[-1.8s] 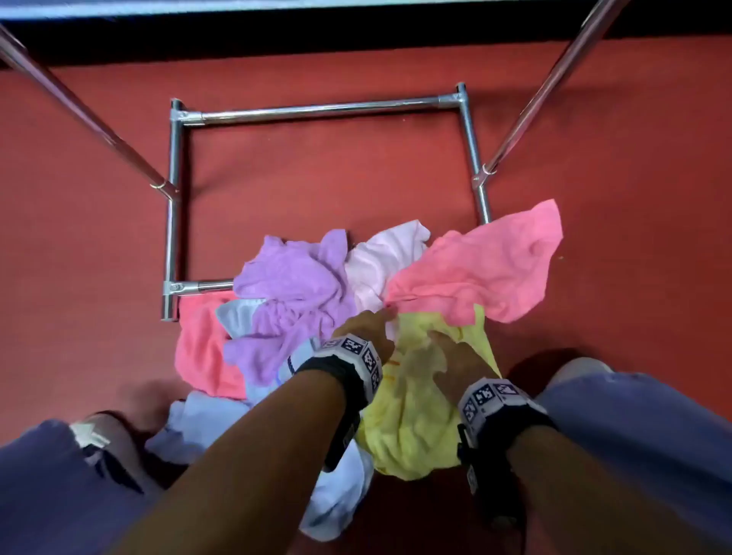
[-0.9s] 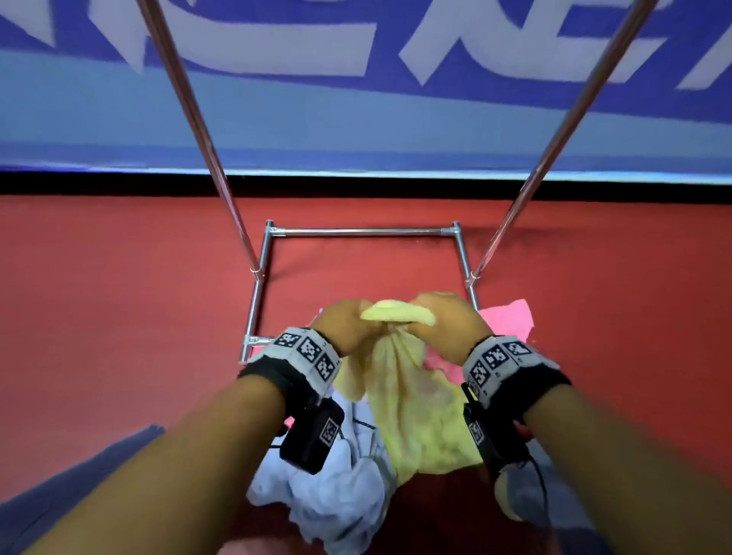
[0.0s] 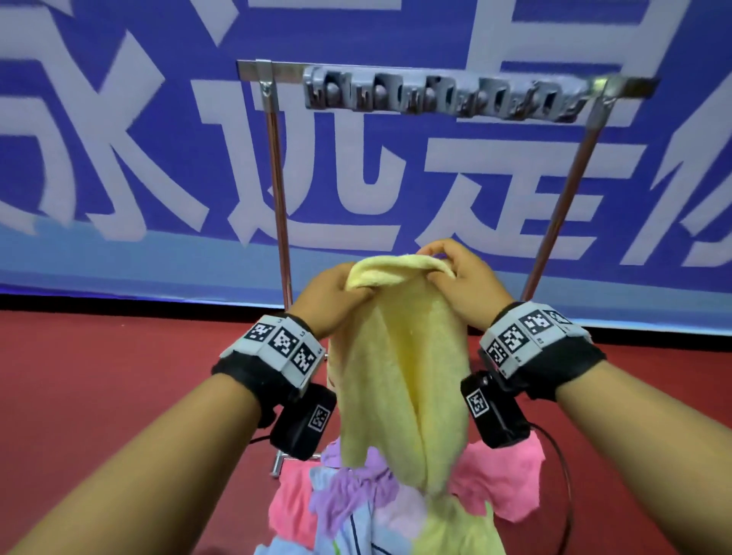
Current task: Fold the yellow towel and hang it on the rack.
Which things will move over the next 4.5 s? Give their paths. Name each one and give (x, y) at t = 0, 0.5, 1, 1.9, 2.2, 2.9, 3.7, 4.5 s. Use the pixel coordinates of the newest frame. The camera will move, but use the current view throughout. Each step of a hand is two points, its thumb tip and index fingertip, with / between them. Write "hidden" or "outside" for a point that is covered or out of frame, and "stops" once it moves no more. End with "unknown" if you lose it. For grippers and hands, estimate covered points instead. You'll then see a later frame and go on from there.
yellow towel with red and orange stripes: (400, 366) (388, 383) (408, 415) (419, 410) (423, 399) (405, 403) (390, 354) (412, 401)
left hand: (374, 287)/(380, 277) (382, 338)/(383, 320) (387, 309)/(362, 313) (420, 336)/(430, 277) (391, 323)/(389, 326) (366, 336)/(363, 339) (312, 218)/(304, 221) (301, 237)/(295, 248)
right hand: (431, 273)/(418, 258) (418, 291)/(408, 283) (444, 300)/(433, 291) (429, 295)/(409, 290) (452, 287)/(433, 280) (436, 266)/(436, 266) (502, 256)/(521, 263) (541, 243)/(539, 253)

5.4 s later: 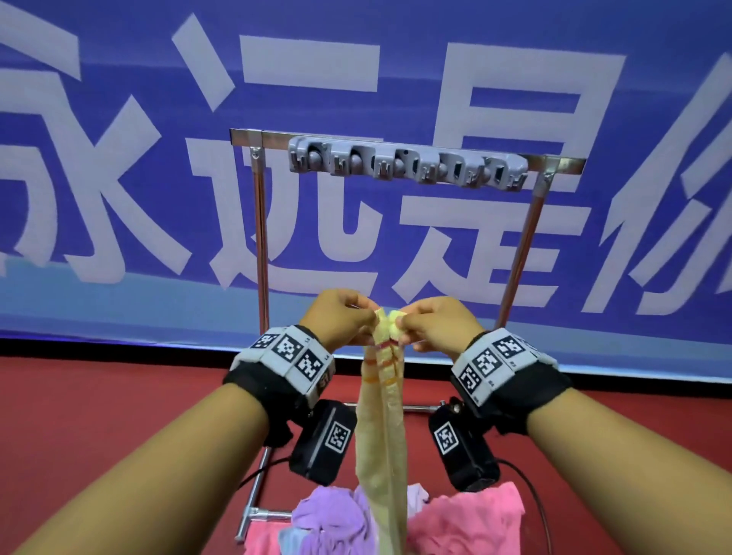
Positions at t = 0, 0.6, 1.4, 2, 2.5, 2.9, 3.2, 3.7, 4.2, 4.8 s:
yellow towel with red and orange stripes: (383, 446) (392, 455) (392, 421) (401, 415) (360, 398) (367, 403) (380, 426) (381, 452) (377, 439) (390, 442)
left hand: (371, 321)/(378, 320) (375, 328)/(387, 317) (354, 344)/(350, 348) (356, 308)/(342, 309) (325, 262)/(315, 275) (325, 263)/(325, 273) (340, 284)/(331, 292) (377, 329)/(375, 330) (375, 339)/(382, 328) (371, 339)/(377, 315)
right hand: (401, 322)/(397, 325) (378, 337)/(386, 324) (426, 278)/(418, 275) (450, 273)/(443, 270) (436, 281)/(433, 283) (441, 280)/(436, 284) (450, 287)/(450, 291) (401, 324)/(397, 327) (375, 318)/(378, 323) (401, 322)/(398, 311)

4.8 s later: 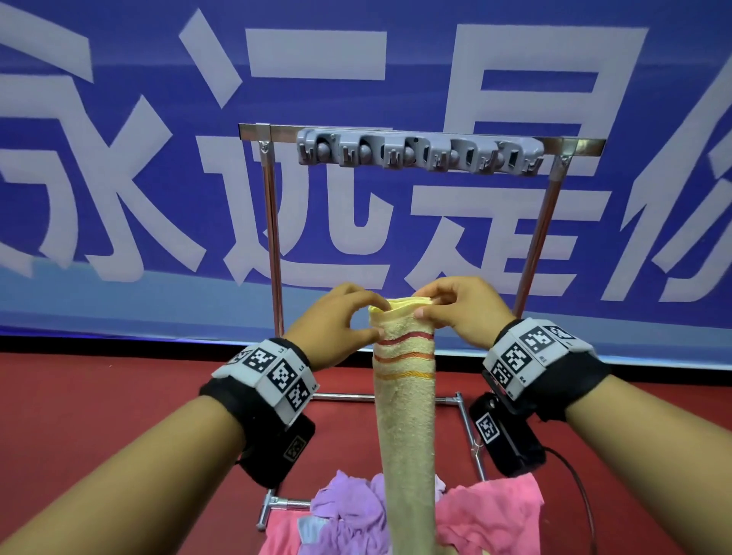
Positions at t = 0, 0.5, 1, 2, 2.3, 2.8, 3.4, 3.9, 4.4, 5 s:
yellow towel with red and orange stripes: (406, 433) (403, 433) (385, 414) (399, 409) (405, 412) (404, 407) (393, 409) (387, 407) (398, 406) (398, 403)
left hand: (385, 330)/(391, 307) (387, 324)/(380, 317) (381, 292)/(372, 293) (394, 272)/(405, 269) (386, 272)/(387, 279) (388, 268)/(388, 273) (380, 334)/(393, 337) (386, 304)/(402, 311) (375, 299)/(389, 308) (373, 291)/(387, 296)
right hand: (415, 313)/(412, 301) (419, 317)/(411, 299) (413, 296)/(415, 283) (426, 325)/(423, 327) (420, 326)/(435, 324) (421, 345)/(418, 345) (413, 307)/(396, 306) (425, 337)/(407, 326) (418, 321)/(430, 310) (422, 327)/(439, 317)

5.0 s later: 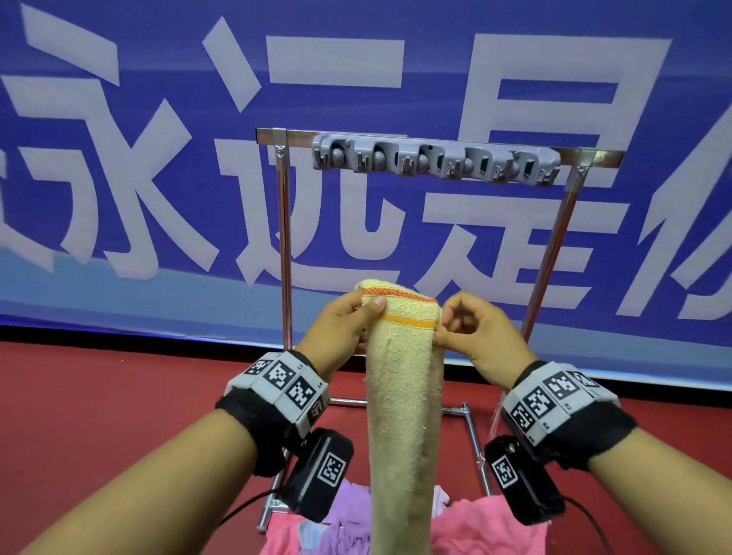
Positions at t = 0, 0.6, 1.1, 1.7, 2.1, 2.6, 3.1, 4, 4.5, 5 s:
yellow towel with red and orange stripes: (404, 412) (391, 411) (396, 400) (407, 399) (396, 401) (405, 398) (402, 388) (395, 393) (408, 404) (393, 400)
left hand: (382, 298)/(396, 303) (383, 290)/(397, 297) (378, 282)/(394, 284) (388, 331)/(400, 347) (396, 298)/(415, 320) (376, 294)/(393, 307) (376, 286)/(393, 292) (375, 285)/(387, 306) (402, 346)/(405, 362) (394, 312)/(411, 323)
right hand: (430, 336)/(448, 326) (425, 331)/(431, 338) (412, 348)/(405, 352) (421, 300)/(409, 316) (429, 355)/(416, 353) (425, 349)/(428, 352) (434, 355)/(432, 348) (418, 358)/(409, 361) (415, 322)/(405, 319) (434, 336)/(415, 319)

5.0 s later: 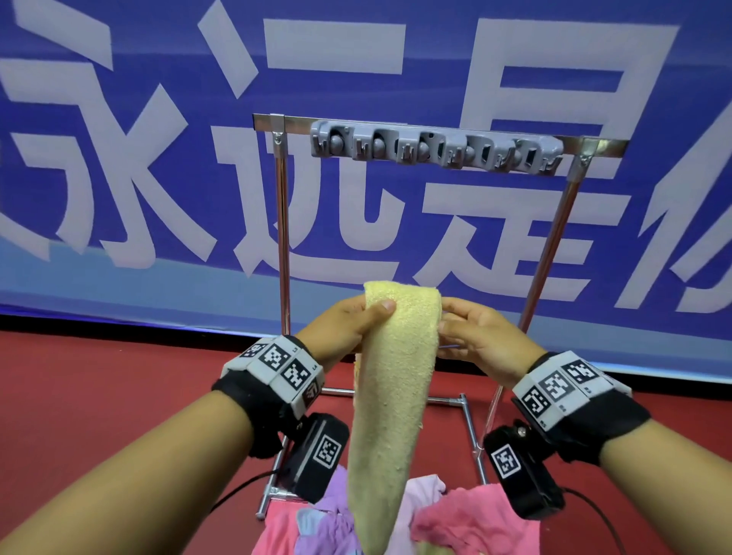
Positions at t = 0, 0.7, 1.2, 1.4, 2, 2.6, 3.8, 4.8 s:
yellow towel with red and orange stripes: (391, 389) (393, 391) (397, 386) (396, 381) (394, 381) (410, 375) (408, 344) (398, 339)
left hand: (393, 300)/(410, 312) (390, 305)/(402, 318) (395, 306)/(408, 305) (396, 303)/(410, 302) (393, 298)/(404, 300) (397, 329)/(399, 343) (386, 259)/(400, 263) (375, 252)/(389, 250)
right hand: (433, 325)/(414, 308) (429, 322)/(429, 323) (437, 310)/(437, 318) (425, 320)/(430, 326) (413, 318)/(404, 323) (427, 287)/(410, 305) (417, 345)/(420, 329) (429, 359)/(441, 351)

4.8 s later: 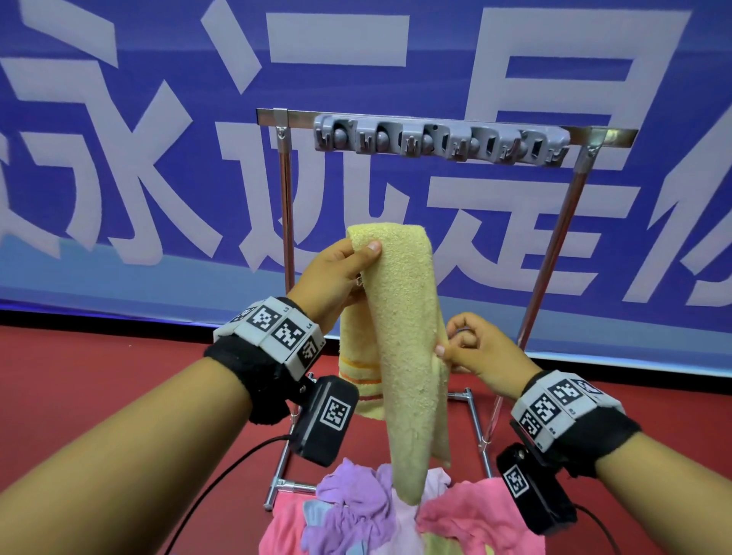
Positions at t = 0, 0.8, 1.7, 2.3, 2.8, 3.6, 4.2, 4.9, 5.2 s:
yellow towel with red and orange stripes: (403, 332) (403, 327) (403, 305) (402, 294) (406, 293) (402, 279) (395, 309) (415, 282) (419, 278)
left hand: (379, 244)/(392, 243) (383, 264)/(379, 238) (398, 231)/(397, 207) (392, 210)/(399, 194) (409, 233)/(409, 206) (395, 207)/(394, 175) (396, 255)/(404, 228) (410, 396)/(407, 376) (400, 416)/(395, 393)
right hand: (434, 352)/(446, 344) (451, 362)/(460, 358) (418, 375)/(435, 335) (416, 375)/(410, 359) (416, 378)/(406, 368) (434, 413)/(433, 419) (414, 233)/(409, 233) (440, 180)/(434, 172) (448, 176)/(441, 166)

